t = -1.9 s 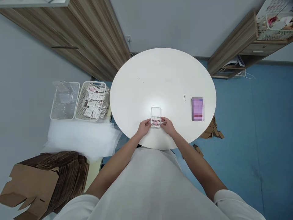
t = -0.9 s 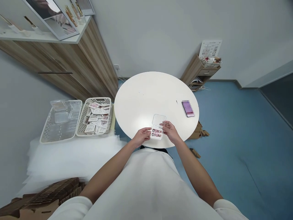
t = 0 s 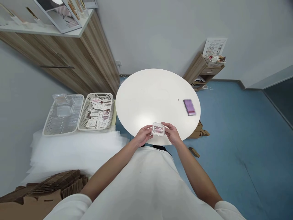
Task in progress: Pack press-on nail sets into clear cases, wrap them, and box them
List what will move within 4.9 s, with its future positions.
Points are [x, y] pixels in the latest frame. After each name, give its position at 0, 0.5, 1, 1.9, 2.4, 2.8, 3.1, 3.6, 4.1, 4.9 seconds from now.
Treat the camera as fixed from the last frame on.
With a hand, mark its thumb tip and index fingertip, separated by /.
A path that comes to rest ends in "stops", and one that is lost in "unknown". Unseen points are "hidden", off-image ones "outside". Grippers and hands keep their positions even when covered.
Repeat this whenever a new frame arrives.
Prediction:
clear plastic case of press-on nails: [158, 130] [165, 126] [171, 124] [139, 118] [125, 111] [124, 108] stops
left hand: [152, 129]/[153, 127] [159, 126]/[160, 124] [169, 128]/[166, 126] [138, 122]/[134, 117] [125, 115]/[120, 111] [125, 113]/[119, 109] [124, 114]/[118, 108] [126, 120]/[120, 115] [139, 147]/[136, 143] [103, 158]/[97, 156]
right hand: [165, 128]/[164, 124] [172, 129]/[171, 125] [178, 127]/[176, 124] [143, 120]/[144, 116] [127, 114]/[128, 110] [126, 113]/[130, 107] [126, 112]/[129, 106] [133, 119]/[135, 114] [138, 133]/[137, 132] [100, 154]/[99, 144]

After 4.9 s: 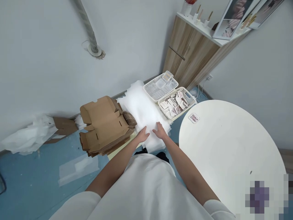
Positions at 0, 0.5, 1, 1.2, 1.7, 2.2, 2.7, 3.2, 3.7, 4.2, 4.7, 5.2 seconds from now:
clear plastic case of press-on nails: [194, 118] [194, 118] [194, 118] [194, 118] [194, 118] [194, 118] [194, 118] [194, 118] [194, 118] [194, 118] [194, 121] [217, 161]
white foam wrapping sheet: [146, 115] [144, 114] [144, 115] [143, 114] [152, 119] [197, 144] [212, 162] [216, 161] [214, 157] stops
left hand: [150, 134]/[148, 127] [149, 126]/[149, 128] [147, 126]/[147, 129] [148, 127]/[149, 129] [153, 131]/[148, 125] [187, 148]/[179, 134] [201, 158]/[200, 144] [202, 171]/[206, 162] [201, 167]/[205, 158] [192, 132]/[190, 120] [188, 126]/[189, 117] [208, 165]/[215, 162]
right hand: [153, 130]/[156, 123] [148, 137]/[143, 134] [150, 126]/[157, 118] [151, 123]/[156, 119] [171, 125]/[166, 123] [219, 161]/[219, 153] [220, 183]/[223, 177] [212, 182]/[218, 174] [212, 177]/[217, 172] [204, 145]/[207, 141] [194, 131]/[197, 125] [221, 177]/[221, 169]

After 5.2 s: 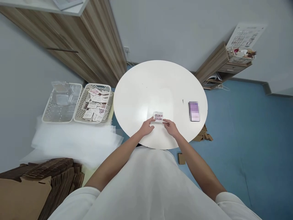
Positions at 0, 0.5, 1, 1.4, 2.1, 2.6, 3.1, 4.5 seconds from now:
clear plastic case of press-on nails: [158, 117] [159, 127] [158, 128] [158, 128] [158, 128] [158, 129] [156, 135] [156, 129]
white foam wrapping sheet: [160, 113] [160, 113] [158, 119] [159, 119] [159, 118] [159, 119] [157, 123] [158, 121]
left hand: [152, 127]/[156, 120] [155, 138]/[157, 130] [155, 143]/[153, 135] [150, 137]/[151, 137] [148, 131]/[151, 127] [154, 137]/[157, 132] [153, 141]/[154, 137] [153, 131]/[153, 122]
right hand: [165, 126]/[162, 120] [167, 136]/[163, 131] [164, 138]/[163, 138] [162, 144]/[164, 137] [166, 132]/[165, 131] [159, 137]/[160, 131] [157, 142]/[159, 139] [162, 131]/[161, 127]

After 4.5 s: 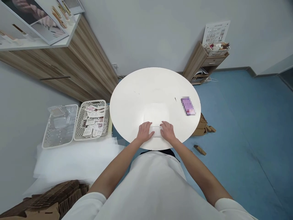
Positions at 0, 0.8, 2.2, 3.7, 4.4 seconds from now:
white foam wrapping sheet: [156, 123] [156, 126] [154, 126] [148, 128] [152, 126]
left hand: [152, 132]/[151, 124] [154, 136]/[153, 134] [156, 141]/[158, 132] [143, 133]/[139, 132] [153, 137]/[156, 134]
right hand: [161, 131]/[159, 127] [159, 136]/[160, 134] [165, 129]/[165, 129] [156, 136]/[154, 127] [156, 130]/[154, 127]

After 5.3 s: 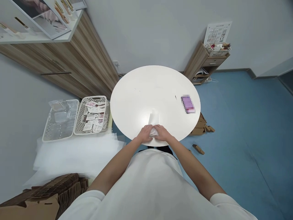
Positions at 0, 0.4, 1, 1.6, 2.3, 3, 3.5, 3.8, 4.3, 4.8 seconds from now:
white foam wrapping sheet: [153, 126] [155, 126] [154, 125] [154, 125] [139, 119] [119, 109] stops
left hand: [151, 138]/[154, 127] [152, 132]/[152, 130] [150, 127]/[149, 128] [149, 129]/[147, 126] [136, 125]/[134, 122] [117, 117]/[115, 111] [118, 119]/[113, 113] [122, 126]/[121, 123] [126, 153]/[125, 148] [72, 206]/[61, 201]
right hand: [156, 137]/[153, 127] [157, 130]/[158, 133] [158, 127]/[158, 126] [161, 129]/[161, 126] [142, 126]/[142, 119] [120, 115]/[123, 109] [123, 117]/[126, 110] [132, 124]/[133, 120] [133, 141]/[132, 139] [86, 182]/[82, 174]

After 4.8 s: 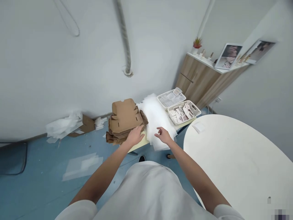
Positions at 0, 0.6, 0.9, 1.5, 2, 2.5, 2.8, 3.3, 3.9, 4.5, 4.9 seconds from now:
flat brown cardboard box blank: [125, 117] [126, 117] [127, 115] [125, 111] [133, 115] [169, 123] [200, 141] [218, 173] [222, 174] [223, 174] [220, 171]
left hand: [144, 134]/[144, 126] [128, 131]/[125, 127] [127, 129]/[128, 130] [123, 125]/[125, 125] [132, 132]/[135, 131] [152, 132]/[145, 121] [178, 143]/[177, 139] [198, 163]/[200, 161] [203, 159]/[202, 150] [201, 168]/[204, 173] [204, 170]/[212, 172]
right hand: [155, 135]/[156, 129] [141, 119]/[140, 118] [143, 115]/[143, 114] [133, 129]/[137, 123] [148, 117]/[148, 118] [193, 132]/[189, 130] [231, 165]/[225, 160] unknown

